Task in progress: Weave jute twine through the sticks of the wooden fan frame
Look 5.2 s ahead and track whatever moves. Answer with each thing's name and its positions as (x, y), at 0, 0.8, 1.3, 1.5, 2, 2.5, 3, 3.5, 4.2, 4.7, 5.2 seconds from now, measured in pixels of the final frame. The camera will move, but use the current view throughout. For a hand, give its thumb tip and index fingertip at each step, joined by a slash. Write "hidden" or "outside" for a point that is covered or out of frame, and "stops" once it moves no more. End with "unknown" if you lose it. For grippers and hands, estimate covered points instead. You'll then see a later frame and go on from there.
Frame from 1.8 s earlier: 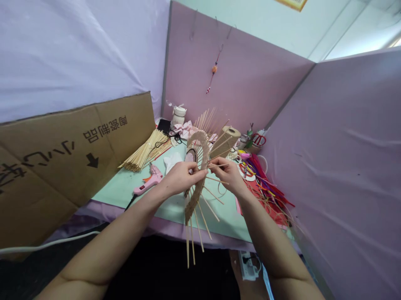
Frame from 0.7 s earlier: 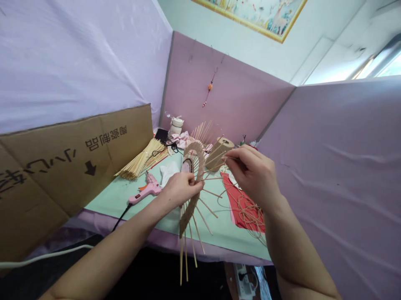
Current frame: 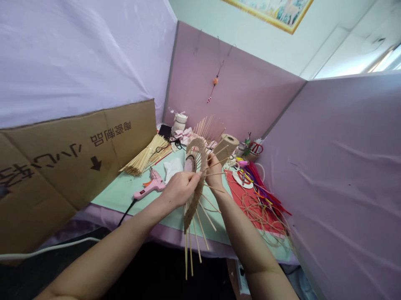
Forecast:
jute twine strand: (207, 164) (202, 163) (202, 161) (204, 159) (203, 157) (206, 156) (211, 153) (210, 154) (217, 149) (213, 154) (208, 155)
left hand: (202, 173)/(194, 188) (199, 163)/(197, 174) (197, 162)/(194, 171) (194, 160)/(198, 165) (200, 162)/(197, 165) (202, 164)/(198, 168) (210, 162)/(201, 168) (212, 167)/(203, 171) (213, 168)/(204, 171) (213, 169)/(204, 172) (207, 158)/(200, 171)
right hand: (202, 160)/(202, 160) (200, 159)/(201, 162) (199, 159)/(198, 160) (199, 159)/(199, 160) (201, 156)/(201, 159) (209, 148)/(209, 153) (214, 144)/(214, 148) (214, 145)/(214, 149) (230, 136)/(224, 139) (215, 147)/(216, 150) (205, 153)/(206, 156)

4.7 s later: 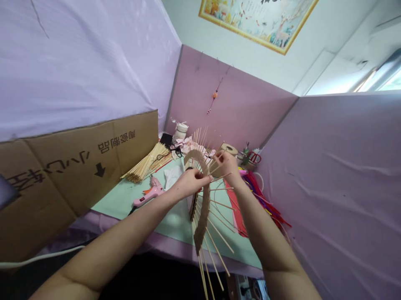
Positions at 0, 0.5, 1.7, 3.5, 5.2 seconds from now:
jute twine strand: (212, 163) (208, 164) (217, 152) (207, 160) hidden
left hand: (213, 178)/(203, 181) (207, 167)/(200, 179) (212, 170)/(201, 180) (206, 167)/(206, 162) (205, 169)/(206, 162)
right hand: (214, 157)/(215, 159) (205, 162)/(206, 165) (226, 136)/(224, 139) (207, 147)/(206, 151) unknown

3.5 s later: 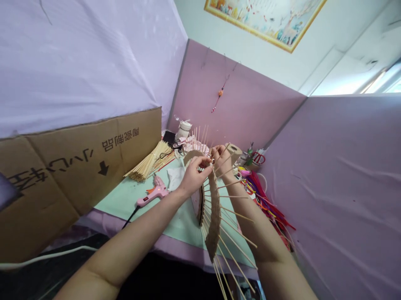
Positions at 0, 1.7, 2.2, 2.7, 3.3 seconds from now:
jute twine strand: (212, 159) hidden hidden (207, 151) (211, 144)

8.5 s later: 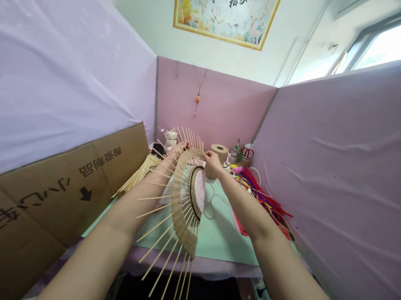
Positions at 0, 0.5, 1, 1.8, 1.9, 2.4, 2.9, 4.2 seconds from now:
jute twine strand: (204, 156) (208, 150) (205, 147) (196, 133) (196, 133) (203, 136) (214, 156) (207, 138)
right hand: (202, 153)/(203, 157) (209, 148)/(210, 151) (205, 144)/(207, 147) (196, 127)/(197, 126) (196, 127)/(197, 127) (205, 130)/(208, 134) (217, 157)/(218, 161) (210, 132)/(208, 133)

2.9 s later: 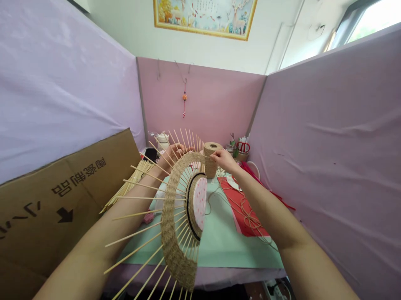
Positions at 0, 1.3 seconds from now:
jute twine strand: (207, 156) (197, 138)
left hand: (182, 147)/(183, 150) (175, 139)/(179, 151)
right hand: (210, 156)/(212, 161) (199, 131)/(198, 132)

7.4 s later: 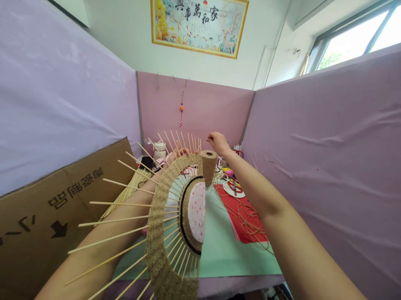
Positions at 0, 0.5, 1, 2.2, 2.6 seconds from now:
semicircular wooden stick fan frame: (177, 210) (182, 212) (177, 211) (198, 210) (211, 218)
jute twine strand: (206, 142) (207, 144) (211, 150) (232, 187) (251, 200)
left hand: (179, 141)/(188, 154) (188, 142)/(195, 155) (180, 142)/(188, 154) (135, 199)/(166, 191) (150, 235)/(165, 219)
right hand: (207, 140)/(206, 141) (208, 140)/(207, 141) (216, 148)/(215, 149) (226, 160)/(231, 169) (248, 171)/(248, 176)

